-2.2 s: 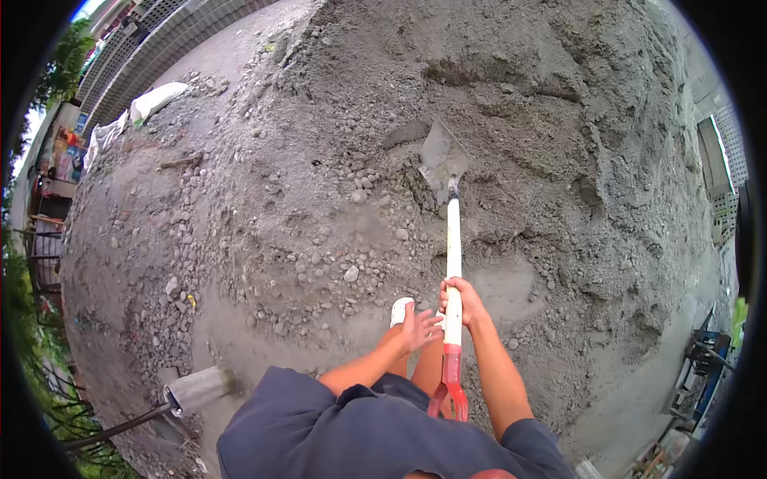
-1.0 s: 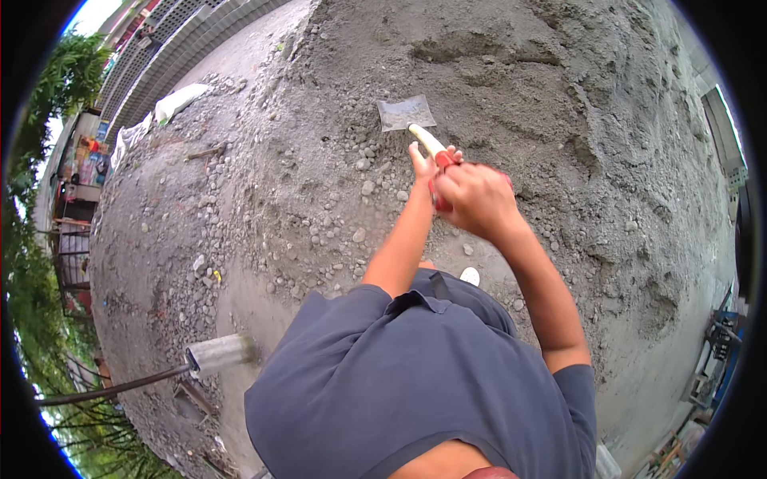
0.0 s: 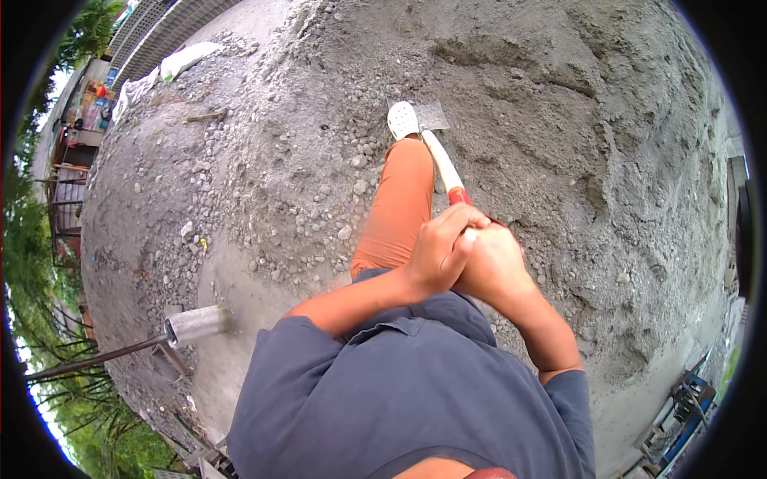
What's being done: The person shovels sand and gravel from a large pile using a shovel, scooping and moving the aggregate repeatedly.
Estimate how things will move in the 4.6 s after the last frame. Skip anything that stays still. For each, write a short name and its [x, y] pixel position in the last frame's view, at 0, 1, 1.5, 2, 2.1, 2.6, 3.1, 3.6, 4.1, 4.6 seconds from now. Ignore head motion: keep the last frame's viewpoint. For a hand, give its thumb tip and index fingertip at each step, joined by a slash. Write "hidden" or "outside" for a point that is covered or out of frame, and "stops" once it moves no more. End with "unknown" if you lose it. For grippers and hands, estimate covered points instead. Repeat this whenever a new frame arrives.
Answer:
shovel with white shaft and red D-grip: [441, 160] [427, 175] [411, 119] [425, 177] [425, 185] [439, 179] [431, 195] [439, 217] [415, 353] [440, 382]
left hand: [475, 233]/[480, 226] [430, 228]/[442, 235] [395, 147]/[410, 154] [410, 227]/[413, 224] [395, 243]/[398, 241] [399, 205]/[402, 217] [429, 160]/[434, 173] [437, 182]/[435, 189] [435, 328]/[429, 330] [443, 399]/[437, 388]
right hand: [452, 254]/[457, 255] [440, 268]/[444, 262] [412, 185]/[414, 181] [421, 258]/[421, 251] [427, 280]/[429, 274] [444, 303]/[445, 295] [427, 318]/[433, 309] [474, 337]/[489, 346] [377, 464]/[372, 464] [333, 455]/[329, 455]

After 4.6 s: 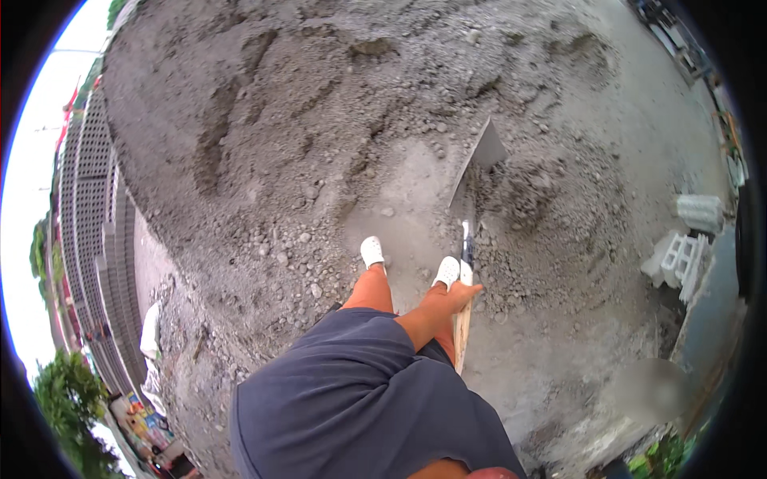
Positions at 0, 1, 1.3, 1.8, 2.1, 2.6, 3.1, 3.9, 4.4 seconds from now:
shovel with white shaft and red D-grip: [465, 281] [230, 216] [197, 225] [205, 219] [210, 198] [226, 161] [296, 173] [275, 179] [290, 187]
left hand: [473, 290]/[460, 289] [237, 208]/[257, 209] [206, 210]/[217, 209] [205, 193]/[221, 204] [224, 168]/[231, 174] [250, 125]/[252, 124] [260, 208]/[250, 205] [272, 180]/[291, 184] [283, 179]/[289, 184]
right hand: [488, 428]/[487, 432] [265, 222]/[266, 225] [229, 176]/[230, 183] [226, 168]/[224, 180] [236, 145]/[237, 155] [270, 109]/[269, 112] [372, 161]/[371, 166] [314, 184]/[318, 186] [351, 206]/[356, 203]

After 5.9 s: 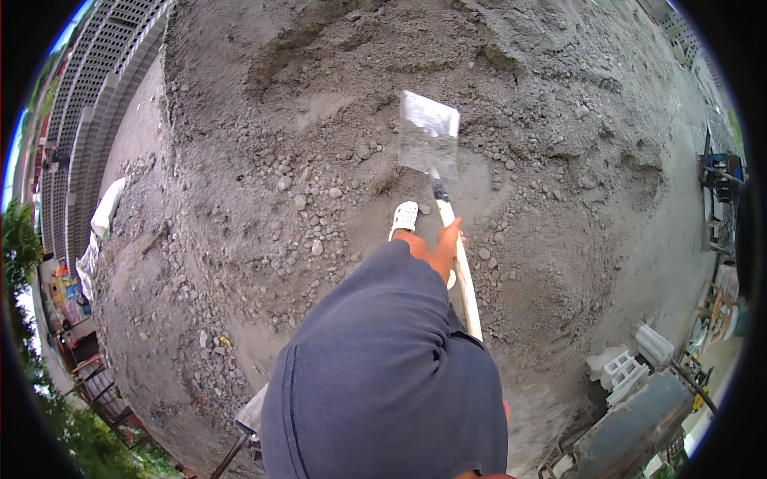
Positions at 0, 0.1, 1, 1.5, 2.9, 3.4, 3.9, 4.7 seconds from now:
shovel with white shaft and red D-grip: [455, 245] [431, 229] [334, 239] [299, 229] [307, 176] [346, 176] [387, 190] [386, 202]
left hand: [461, 220]/[462, 228] [422, 195]/[425, 202] [325, 272]/[347, 243] [374, 246]/[357, 227] [354, 211]/[349, 202] [411, 217]/[405, 204] [360, 209]/[371, 211] [343, 186]/[367, 186]
right hand: [502, 407]/[509, 403] [538, 367]/[543, 357] [385, 279]/[383, 275] [375, 258]/[375, 251] [362, 223]/[361, 218] [423, 223]/[414, 213] [478, 233]/[491, 235] [487, 274]/[496, 274]

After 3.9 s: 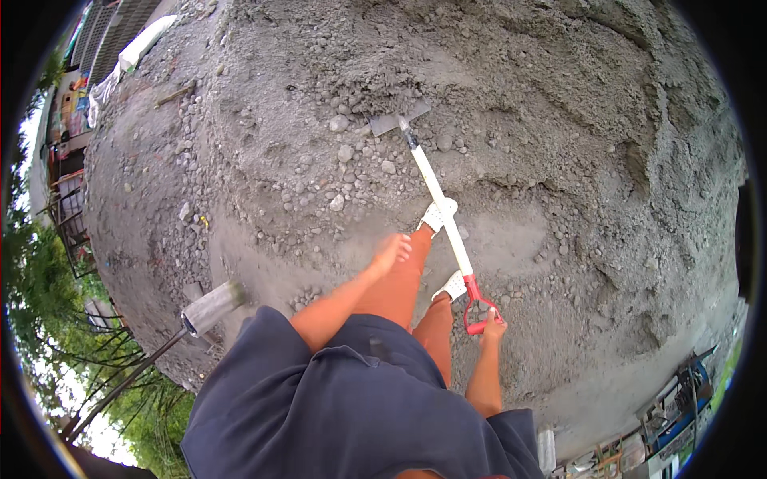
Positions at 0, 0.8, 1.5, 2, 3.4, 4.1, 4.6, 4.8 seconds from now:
shovel with white shaft and red D-grip: [440, 204] [433, 231] [437, 361] [461, 371] [449, 354] [445, 193] [450, 210] [462, 223]
left hand: [403, 236]/[412, 241] [398, 177]/[424, 192] [450, 355]/[447, 364] [475, 351]/[470, 371] [481, 316]/[480, 336] [453, 191]/[458, 215] [444, 190]/[442, 197] [391, 199]/[379, 183]
right hand: [492, 313]/[500, 318] [472, 360]/[479, 364] [346, 430]/[346, 428] [367, 427]/[368, 423] [483, 420]/[479, 419] [468, 310]/[478, 306] [481, 292]/[484, 291] [486, 276]/[485, 275]

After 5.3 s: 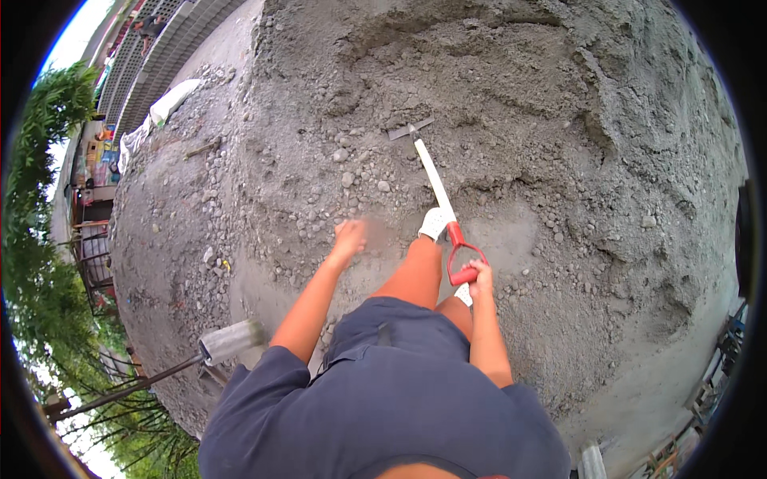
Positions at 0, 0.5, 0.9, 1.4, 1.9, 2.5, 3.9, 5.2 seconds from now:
shovel with white shaft and red D-grip: [434, 180] [431, 180] [426, 191] [438, 277] [406, 381] [457, 377] [467, 243] [458, 161]
left hand: [369, 221]/[369, 224] [407, 156]/[416, 173] [424, 159]/[423, 167] [445, 243]/[443, 251] [426, 379]/[419, 367] [481, 377]/[470, 368] [457, 228]/[462, 226] [489, 229]/[480, 225]
right hand: [471, 262]/[474, 261] [476, 275]/[481, 276] [461, 287]/[463, 291] [442, 397]/[443, 397] [323, 435]/[322, 433] [352, 432]/[352, 429] [516, 276]/[509, 287] [488, 209]/[488, 214]

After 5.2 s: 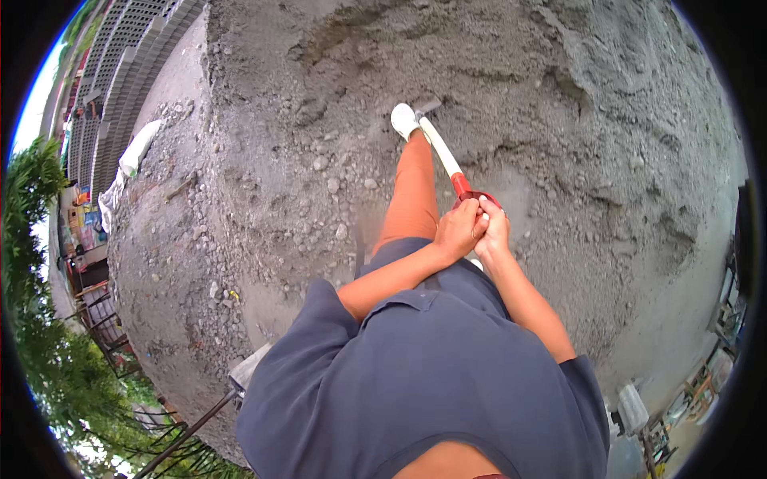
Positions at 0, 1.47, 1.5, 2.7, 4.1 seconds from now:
shovel with white shaft and red D-grip: [441, 148] [455, 162] [459, 162] [467, 326] [493, 171]
left hand: [487, 210]/[476, 207] [437, 138]/[436, 157] [435, 136]/[438, 153] [482, 326]/[471, 327] [494, 158]/[497, 171]
right hand: [481, 190]/[481, 194] [519, 250]/[527, 252] [517, 247]/[525, 250] [389, 408]/[387, 406] [548, 256]/[559, 252]

